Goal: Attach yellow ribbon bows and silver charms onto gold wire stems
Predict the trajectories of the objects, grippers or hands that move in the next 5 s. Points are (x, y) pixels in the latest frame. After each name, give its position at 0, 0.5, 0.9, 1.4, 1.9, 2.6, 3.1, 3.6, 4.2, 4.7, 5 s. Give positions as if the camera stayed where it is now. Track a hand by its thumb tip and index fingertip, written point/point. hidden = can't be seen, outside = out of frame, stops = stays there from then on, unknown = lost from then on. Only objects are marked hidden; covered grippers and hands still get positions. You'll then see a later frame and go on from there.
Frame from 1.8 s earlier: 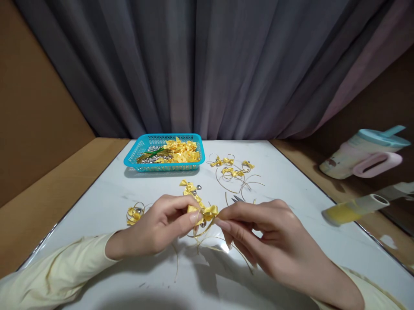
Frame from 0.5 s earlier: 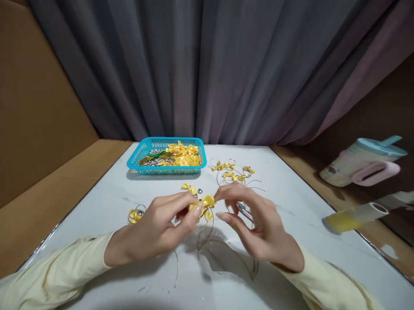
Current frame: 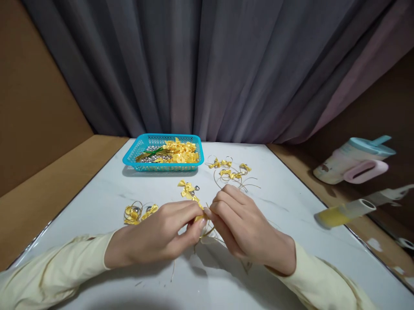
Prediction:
yellow ribbon bow with silver charm: (203, 215) (210, 224) (208, 225) (209, 226) (207, 227) (206, 215) (208, 214) (207, 215) (208, 216) (205, 209) (203, 204)
thin gold wire: (207, 233) (236, 208) (250, 198) (230, 213) (228, 223) (208, 237) (210, 234) (204, 234) (204, 235) (206, 227) (210, 224)
left hand: (200, 219)/(191, 236) (204, 226)/(194, 242) (202, 228)/(194, 243) (204, 230)/(194, 242) (203, 226)/(192, 235) (206, 213)/(192, 227) (205, 213)/(191, 226) (203, 214)/(194, 230) (203, 216)/(192, 233) (202, 203)/(194, 224) (199, 198)/(197, 217)
right hand: (212, 213)/(214, 226) (261, 189)/(260, 204) (317, 168)/(308, 183) (260, 151)/(255, 161) (235, 172)/(234, 173) (208, 220)/(214, 223) (211, 220)/(215, 222) (211, 222)/(214, 226) (211, 224)/(214, 226) (246, 216)/(218, 171) (223, 208)/(221, 221)

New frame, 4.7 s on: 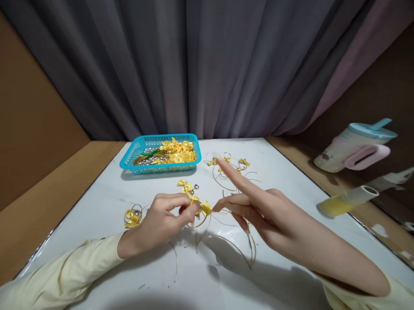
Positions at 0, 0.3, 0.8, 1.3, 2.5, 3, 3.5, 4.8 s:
yellow ribbon bow with silver charm: (202, 208) (201, 203) (199, 200) (200, 200) (200, 200) (201, 197) (202, 195) (211, 214)
thin gold wire: (204, 226) (207, 223) (199, 216) (198, 218) (198, 214) (198, 211) (198, 213) (210, 230)
left hand: (198, 202)/(192, 224) (196, 197)/(195, 216) (195, 197)/(197, 214) (195, 198)/(198, 215) (194, 195)/(191, 217) (195, 190)/(189, 212) (197, 192)/(189, 210) (207, 211)/(205, 226)
right hand: (243, 212)/(211, 169) (219, 206)/(218, 219) (211, 211)/(206, 224) (213, 210)/(209, 228) (206, 213)/(209, 229) (205, 216)/(201, 223) (204, 213)/(200, 216) (213, 205)/(211, 185)

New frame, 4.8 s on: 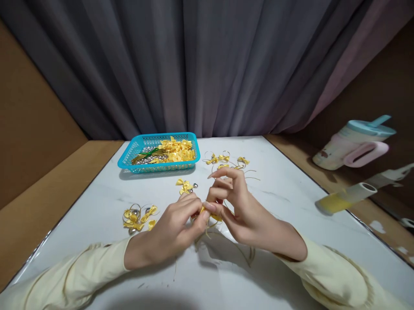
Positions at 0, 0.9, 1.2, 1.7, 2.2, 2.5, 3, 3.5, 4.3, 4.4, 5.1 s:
yellow ribbon bow with silver charm: (210, 213) (209, 213) (207, 213) (208, 213) (213, 224) (215, 227) (212, 227) (212, 234) (211, 224) (210, 221) (211, 211)
thin gold wire: (208, 229) (209, 229) (205, 230) (214, 203) (227, 197) (229, 199) (209, 239) (212, 247) (232, 216) (230, 216) (206, 232)
left hand: (206, 210)/(204, 225) (206, 209)/(196, 225) (203, 207)/(196, 224) (205, 207)/(196, 225) (210, 222)/(199, 238) (211, 225)/(202, 242) (205, 222)/(198, 239) (206, 232)/(201, 249) (205, 223)/(197, 238) (204, 220)/(196, 236) (206, 213)/(201, 233)
right hand: (211, 204)/(209, 184) (218, 196)/(221, 180) (207, 204)/(211, 179) (225, 180)/(241, 162) (247, 156)/(270, 139) (247, 154)/(264, 137) (221, 217)/(212, 222) (212, 236)/(213, 241) (261, 181)/(255, 161) (261, 185)/(254, 161) (210, 227)/(206, 230)

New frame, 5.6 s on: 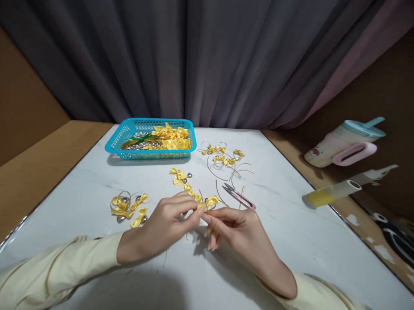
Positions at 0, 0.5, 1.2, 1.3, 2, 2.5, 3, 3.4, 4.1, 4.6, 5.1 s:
yellow ribbon bow with silver charm: (207, 204) (207, 205) (208, 207) (208, 206) (205, 200) (208, 200) (205, 202) (211, 223) (209, 221) (208, 209) (205, 203)
thin gold wire: (201, 221) (203, 221) (205, 222) (205, 222) (200, 223) (204, 220) (206, 220) (215, 216) (216, 219) (217, 220) (207, 221)
left hand: (201, 208)/(200, 224) (204, 212)/(201, 227) (206, 212)/(201, 230) (206, 210)/(201, 228) (203, 206)/(193, 222) (207, 206)/(193, 226) (203, 208)/(193, 224) (208, 225)/(193, 241) (207, 224)/(198, 244) (206, 219)/(196, 235) (202, 208)/(191, 224)
right hand: (202, 215)/(198, 225) (205, 217)/(200, 229) (206, 217)/(201, 236) (206, 217)/(202, 234) (203, 223)/(209, 221) (202, 218)/(211, 245) (210, 217)/(213, 237) (218, 209)/(216, 221) (229, 225)/(222, 241) (235, 225)/(225, 239) (221, 206)/(218, 219)

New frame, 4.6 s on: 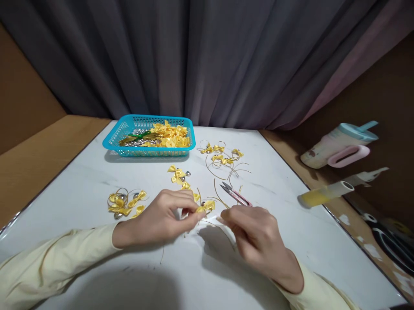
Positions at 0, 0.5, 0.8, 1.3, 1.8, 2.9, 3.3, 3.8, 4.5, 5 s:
yellow ribbon bow with silver charm: (206, 207) (203, 201) (202, 198) (205, 200) (208, 203) (208, 204) (208, 208) (205, 224) (211, 226) (211, 230)
thin gold wire: (215, 217) (205, 218) (200, 218) (201, 213) (205, 213) (207, 217) (216, 220) (204, 235) (208, 216) (206, 217)
left hand: (204, 216)/(194, 232) (200, 205)/(189, 221) (199, 202)/(187, 217) (202, 206)/(188, 222) (203, 207)/(190, 222) (205, 205)/(195, 220) (203, 210)/(194, 225) (207, 222)/(195, 240) (210, 228)/(195, 241) (210, 229)/(197, 243)
right hand: (232, 222)/(222, 235) (219, 204)/(216, 216) (203, 221)/(205, 212) (205, 226)/(200, 234) (205, 224)/(198, 233) (205, 218)/(215, 220) (218, 208)/(233, 193) (214, 218)/(214, 197) (217, 207)/(224, 196) (212, 213)/(220, 196)

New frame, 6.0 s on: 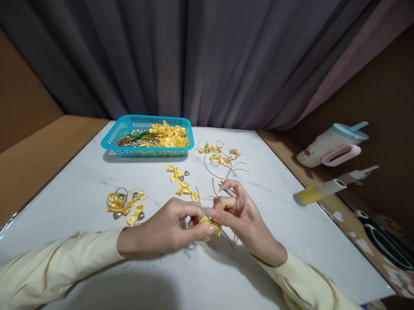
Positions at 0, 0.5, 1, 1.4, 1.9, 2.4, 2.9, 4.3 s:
yellow ribbon bow with silver charm: (210, 225) (210, 223) (207, 223) (210, 225) (209, 245) (196, 200) (194, 196) (196, 232)
thin gold wire: (208, 212) (209, 212) (208, 212) (213, 214) (225, 208) (210, 201) (208, 200) (208, 196)
left hand: (212, 227)/(201, 240) (211, 225)/(209, 235) (210, 221)/(201, 232) (212, 228)/(198, 241) (212, 246)/(199, 256) (195, 210)/(188, 217) (193, 203)/(185, 211) (206, 211)/(212, 224)
right hand: (212, 210)/(224, 195) (211, 206)/(224, 192) (212, 209)/(223, 196) (220, 201)/(234, 190) (240, 172)/(255, 166) (227, 188)/(228, 181) (225, 190)/(229, 184) (209, 164)/(214, 162)

